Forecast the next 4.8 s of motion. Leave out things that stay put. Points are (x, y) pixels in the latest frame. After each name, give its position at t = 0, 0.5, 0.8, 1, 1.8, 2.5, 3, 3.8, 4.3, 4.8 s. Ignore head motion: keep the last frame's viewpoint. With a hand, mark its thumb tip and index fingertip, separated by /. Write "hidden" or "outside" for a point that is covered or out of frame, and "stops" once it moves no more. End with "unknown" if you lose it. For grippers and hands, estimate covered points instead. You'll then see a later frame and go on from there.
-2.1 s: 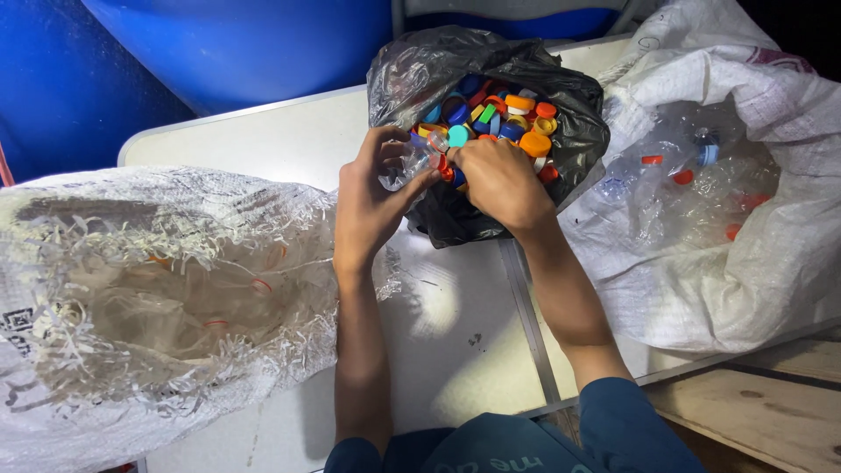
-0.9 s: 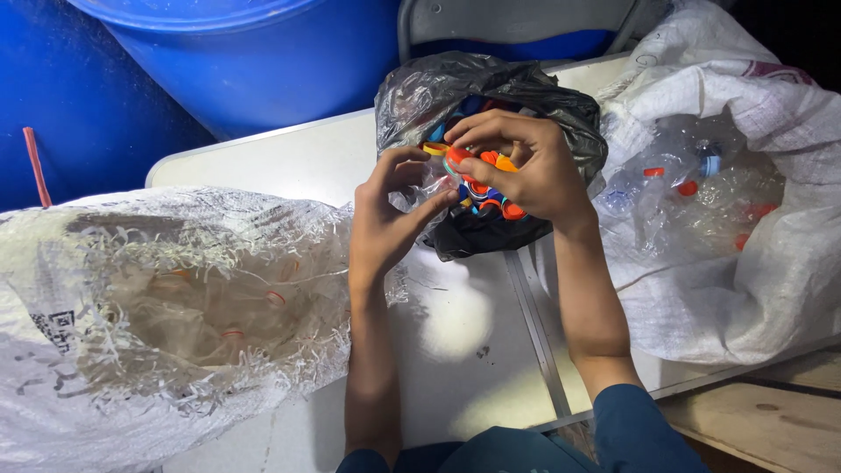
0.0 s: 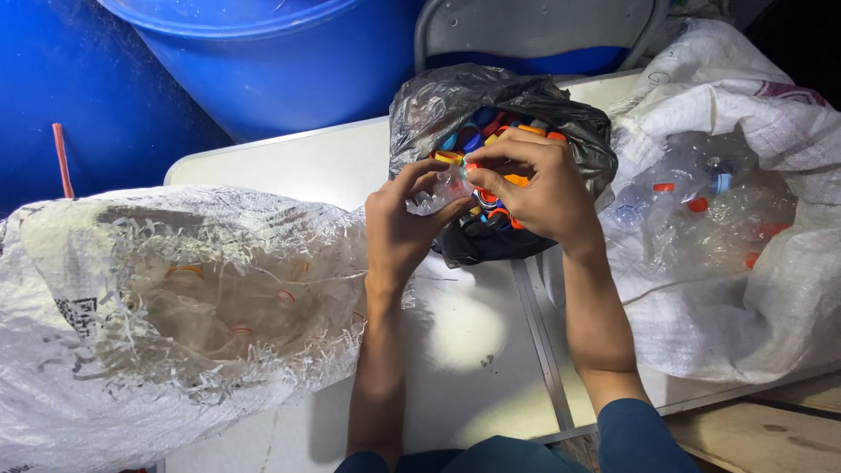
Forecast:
clear crumpled plastic bottle: (442, 192) (453, 205) (459, 233) (459, 219) (464, 227) (465, 198) (665, 178) (656, 202) (644, 213) (644, 213)
red bottle cap: (473, 169) (480, 186) (489, 224) (491, 212) (506, 211) (511, 180) (682, 177) (659, 180) (648, 182) (648, 182)
left hand: (471, 202)/(446, 165) (476, 207)/(458, 173) (466, 230)/(474, 210) (474, 233)/(475, 201) (487, 233)/(483, 201) (497, 206)/(479, 164) (627, 279)/(633, 252) (590, 313)/(610, 247) (397, 302)/(398, 295) (271, 268)/(253, 227)
right hand: (469, 177)/(472, 159) (478, 196)/(478, 169) (501, 244)/(488, 224) (494, 233)/(482, 204) (484, 209)/(511, 202) (479, 190)/(502, 168) (657, 177)/(692, 152) (652, 180)/(664, 167) (415, 230)/(400, 221) (362, 274)/(337, 251)

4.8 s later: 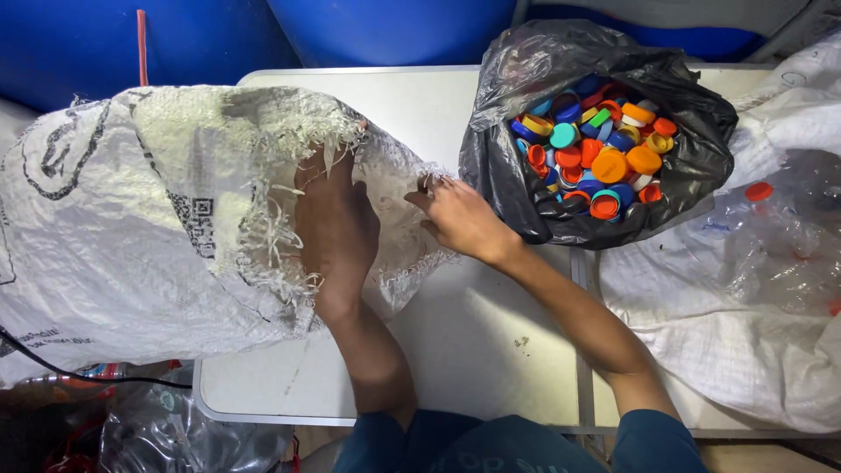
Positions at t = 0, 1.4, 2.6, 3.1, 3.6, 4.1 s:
clear plastic bottle with red neck ring: hidden (683, 149) (545, 95) (544, 130) (565, 148) (571, 167)
orange-red bottle cap: hidden hidden hidden hidden (624, 128) (617, 147)
left hand: (356, 190)/(350, 142) (450, 204)/(438, 145) (551, 129)/(523, 74) (536, 158)/(541, 94) (562, 185)/(562, 103) (592, 192)/(580, 125)
right hand: (428, 222)/(409, 191) (730, 170)/(737, 138) (591, 151)/(591, 138) (646, 134)/(619, 123) (626, 150)/(626, 127) (616, 167)/(628, 143)

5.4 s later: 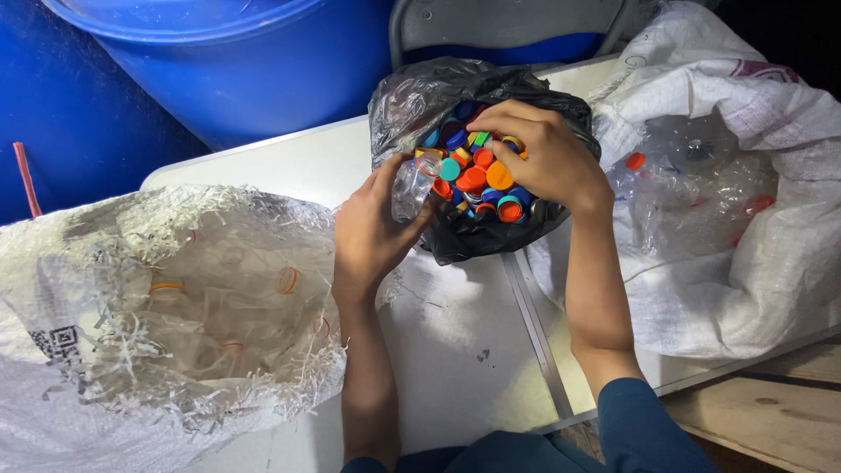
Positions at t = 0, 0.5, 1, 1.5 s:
left hand: (433, 205)/(403, 152) (435, 207)/(405, 156) (436, 208)/(407, 157) (448, 214)/(426, 159)
right hand: (490, 144)/(471, 126) (472, 170)/(467, 154) (484, 159)/(462, 149) (460, 189)/(452, 159)

